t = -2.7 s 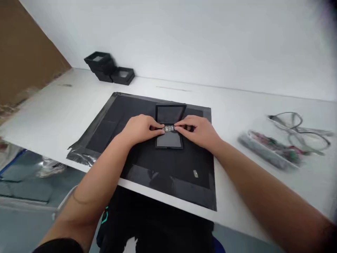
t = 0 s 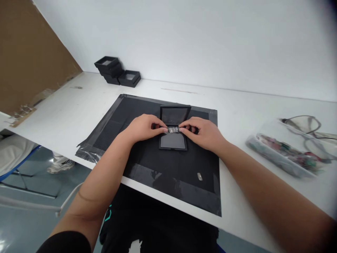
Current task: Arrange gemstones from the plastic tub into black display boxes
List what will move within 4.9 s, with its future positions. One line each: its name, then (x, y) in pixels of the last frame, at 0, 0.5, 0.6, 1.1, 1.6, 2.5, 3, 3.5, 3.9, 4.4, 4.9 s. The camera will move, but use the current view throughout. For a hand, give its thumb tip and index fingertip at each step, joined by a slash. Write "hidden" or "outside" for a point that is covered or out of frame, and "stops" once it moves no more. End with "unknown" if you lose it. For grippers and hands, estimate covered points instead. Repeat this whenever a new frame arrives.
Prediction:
left hand: (167, 131)/(166, 129) (162, 129)/(166, 132) (160, 130)/(166, 133) (164, 130)/(168, 130) (163, 130)/(168, 131) (168, 132)/(169, 128) (165, 134)/(166, 133) (165, 132)/(165, 130) (168, 131)/(162, 129) (166, 125)/(158, 126) (166, 125)/(158, 126)

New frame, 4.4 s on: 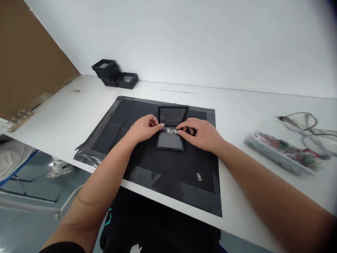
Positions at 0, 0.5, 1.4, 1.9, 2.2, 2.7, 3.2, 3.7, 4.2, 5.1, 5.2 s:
left hand: (164, 126)/(156, 127) (165, 126)/(156, 127) (168, 127)/(162, 128) (167, 121)/(159, 129) (166, 125)/(158, 129) (166, 124)/(158, 130) (165, 124)/(158, 129) (166, 124)/(159, 129) (168, 121)/(159, 130) (165, 118)/(156, 130) (165, 117)/(156, 130)

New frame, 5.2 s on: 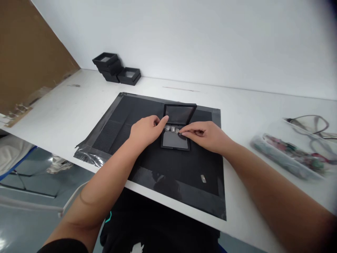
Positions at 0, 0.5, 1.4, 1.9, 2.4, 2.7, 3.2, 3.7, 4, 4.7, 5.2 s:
left hand: (169, 116)/(159, 128) (170, 118)/(160, 129) (173, 124)/(161, 128) (180, 133)/(161, 119) (180, 137)/(163, 120) (179, 137)/(163, 120) (177, 134)/(163, 119) stops

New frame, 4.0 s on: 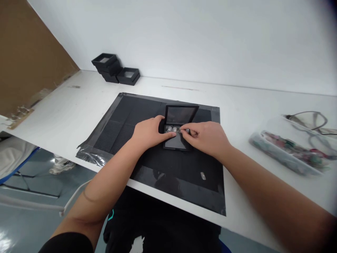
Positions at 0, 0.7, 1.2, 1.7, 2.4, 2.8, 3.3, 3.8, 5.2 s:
small silvery gemstone: hidden hidden hidden (185, 136) (185, 130) (185, 129) (185, 130) (185, 129) (186, 126)
left hand: (176, 133)/(163, 119) (176, 133)/(163, 119) (176, 133)/(163, 120) (174, 119)/(164, 120) (173, 120)/(163, 120) (165, 117)/(162, 125) (164, 115)/(162, 125) (164, 119)/(163, 124) (168, 122)/(163, 123)
right hand: (185, 131)/(182, 131) (182, 132)/(183, 136) (180, 131)/(184, 135) (183, 127)/(191, 139) (184, 135)/(187, 136) (184, 128)/(185, 131) (185, 132)/(185, 130) (185, 130)/(189, 130) (187, 126)/(188, 127)

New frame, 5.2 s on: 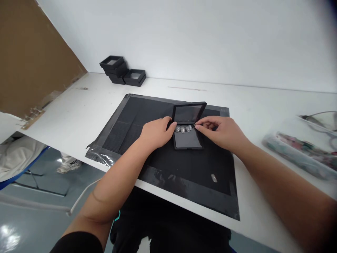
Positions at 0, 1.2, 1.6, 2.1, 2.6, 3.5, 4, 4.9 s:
small silvery gemstone: (195, 126) (198, 124) (218, 112) (223, 133) (207, 133) (200, 132) (194, 129) (192, 129)
left hand: (176, 123)/(170, 124) (175, 117)/(170, 125) (160, 99)/(159, 93) (196, 150)/(218, 145) (213, 142)/(218, 127) (202, 140)/(202, 123) (170, 101)/(169, 93) (174, 115)/(175, 106)
right hand: (196, 126)/(197, 127) (201, 126)/(199, 126) (210, 113)/(214, 117) (212, 134)/(216, 139) (203, 129)/(204, 136) (200, 128)/(200, 137) (193, 126)/(197, 131) (191, 128)/(196, 131)

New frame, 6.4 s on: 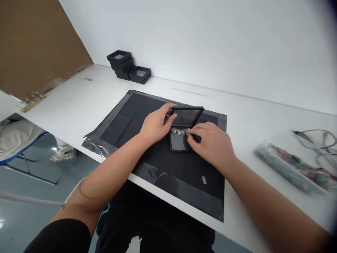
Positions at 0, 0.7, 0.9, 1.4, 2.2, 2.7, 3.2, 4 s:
black hinged display box: (184, 129) (184, 130) (184, 130) (185, 130) (185, 130) (185, 130) (187, 137) (184, 129)
left hand: (174, 117)/(176, 107) (175, 117)/(177, 109) (175, 117)/(177, 109) (175, 117)/(176, 109) (176, 117)/(176, 109) (176, 118)/(178, 108) (179, 128)/(185, 129) (178, 118)/(176, 105)
right hand: (189, 134)/(187, 135) (197, 123)/(196, 127) (193, 128)/(193, 129) (192, 131)/(190, 130) (189, 131)/(194, 136) (198, 122)/(198, 132) (198, 128)/(193, 125) (191, 122)/(188, 123)

